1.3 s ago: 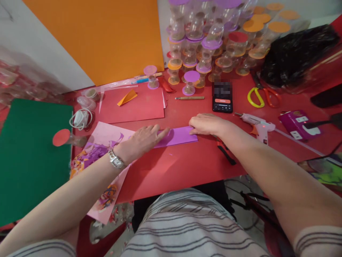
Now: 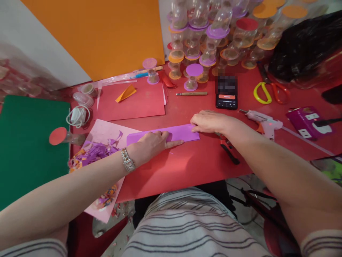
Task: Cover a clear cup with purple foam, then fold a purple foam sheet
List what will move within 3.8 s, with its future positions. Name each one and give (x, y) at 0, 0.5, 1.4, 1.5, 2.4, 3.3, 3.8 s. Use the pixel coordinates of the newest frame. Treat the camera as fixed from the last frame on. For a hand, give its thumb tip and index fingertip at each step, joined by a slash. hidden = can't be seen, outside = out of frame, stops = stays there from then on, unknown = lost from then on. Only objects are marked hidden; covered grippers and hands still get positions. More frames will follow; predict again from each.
left hand: (156, 142)/(181, 142) (157, 140)/(181, 143) (158, 153)/(173, 141) (157, 154)/(173, 141) (157, 159)/(174, 144) (163, 161)/(168, 148) (165, 164)/(165, 147)
right hand: (193, 130)/(196, 130) (190, 131)/(189, 131) (187, 139)/(183, 143) (186, 140)/(183, 143) (240, 93)/(230, 96) (183, 143)/(184, 145) (182, 144)/(184, 144)

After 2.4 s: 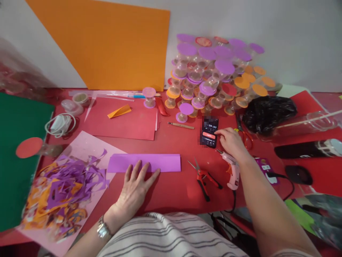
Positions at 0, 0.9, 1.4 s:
left hand: (138, 185)/(157, 171) (144, 189)/(151, 175) (145, 192)/(148, 174)
right hand: (220, 136)/(213, 134) (166, 173)/(166, 175) (165, 173)/(167, 173)

